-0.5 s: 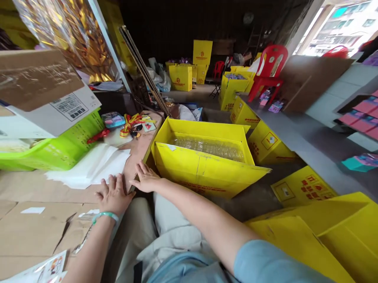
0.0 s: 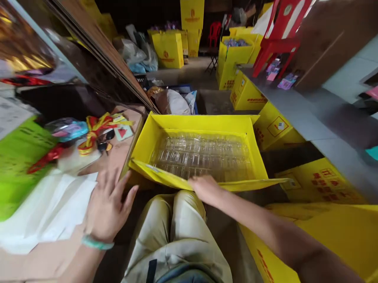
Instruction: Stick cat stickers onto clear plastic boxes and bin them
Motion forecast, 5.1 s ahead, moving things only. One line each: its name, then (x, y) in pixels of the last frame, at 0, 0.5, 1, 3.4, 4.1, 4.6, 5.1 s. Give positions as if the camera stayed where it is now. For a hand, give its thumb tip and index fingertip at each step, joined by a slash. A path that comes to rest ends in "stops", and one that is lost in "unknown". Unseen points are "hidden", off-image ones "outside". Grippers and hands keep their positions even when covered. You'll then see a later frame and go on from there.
yellow carton with open flaps: (200, 156) (192, 143) (196, 146) stops
row of clear plastic boxes: hidden (190, 151) (191, 153) (30, 222) hidden hidden hidden
left hand: (145, 184)/(146, 168) (163, 162)/(165, 162) (172, 162)/(173, 152) (35, 282)/(23, 245) unknown
right hand: (198, 185)/(192, 183) (193, 176)/(195, 177) (219, 165)/(212, 153) (106, 182)/(46, 182) unknown

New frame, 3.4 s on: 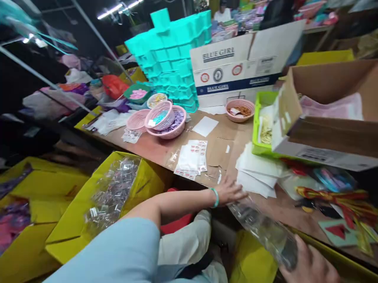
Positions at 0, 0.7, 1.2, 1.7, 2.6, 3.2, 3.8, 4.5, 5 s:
row of clear plastic boxes: (263, 228) (152, 144) hidden hidden hidden hidden hidden (142, 135) (142, 135)
row of clear plastic boxes: hidden hidden hidden hidden outside outside outside (154, 155) (152, 154)
left hand: (232, 200)/(246, 194) (143, 147)/(147, 137) unknown
right hand: (274, 239)/(283, 220) (163, 151)/(165, 138) unknown

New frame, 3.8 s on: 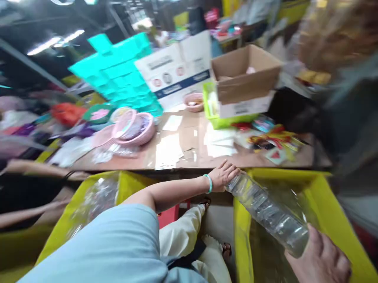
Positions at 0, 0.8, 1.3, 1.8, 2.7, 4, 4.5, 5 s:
row of clear plastic boxes: (267, 212) (126, 161) (123, 162) (110, 156) hidden hidden hidden hidden
row of clear plastic boxes: hidden hidden hidden hidden hidden (300, 251) outside (245, 189)
left hand: (223, 187)/(236, 171) (108, 171)/(112, 157) (111, 168)/(112, 156) (101, 155)/(101, 156) (195, 187)/(201, 181) (293, 218)/(303, 218) (307, 225)/(326, 228) (203, 175)/(212, 160)
right hand: (288, 236)/(306, 221) (140, 163)/(137, 151) (136, 164)/(134, 153) (120, 163)/(121, 150) (234, 198)/(241, 191) outside outside unknown

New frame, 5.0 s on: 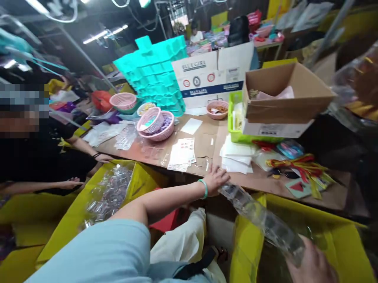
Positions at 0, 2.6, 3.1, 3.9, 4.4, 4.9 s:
row of clear plastic boxes: (261, 220) (132, 140) (134, 135) hidden hidden hidden

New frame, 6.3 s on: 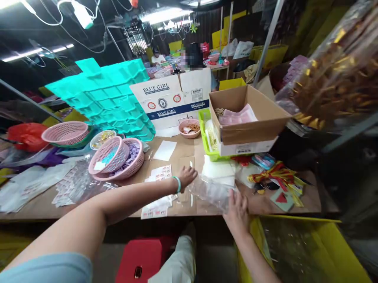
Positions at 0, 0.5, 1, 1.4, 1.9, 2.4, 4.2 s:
row of clear plastic boxes: (211, 193) (168, 137) (190, 145) stops
row of clear plastic boxes: hidden hidden hidden hidden outside outside (184, 153)
left hand: (186, 195)/(201, 177) (164, 138)/(165, 134) unknown
right hand: (234, 214)/(236, 192) (181, 147)/(181, 135) (188, 171)/(190, 167) outside outside outside (193, 175)/(195, 170)

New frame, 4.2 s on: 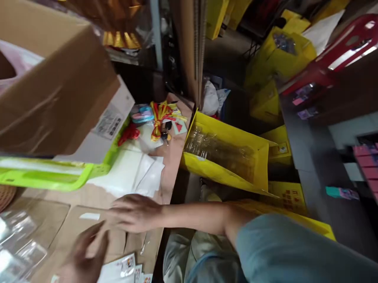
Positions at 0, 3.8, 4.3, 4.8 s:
row of clear plastic boxes: hidden (242, 164) (240, 166) (244, 142)
left hand: (123, 228)/(129, 207) (236, 157)/(232, 157) (236, 162)/(233, 163) (241, 145)/(229, 144)
right hand: (112, 227)/(106, 218) (250, 163)/(253, 164) (246, 164)/(249, 169) (246, 140)/(249, 139)

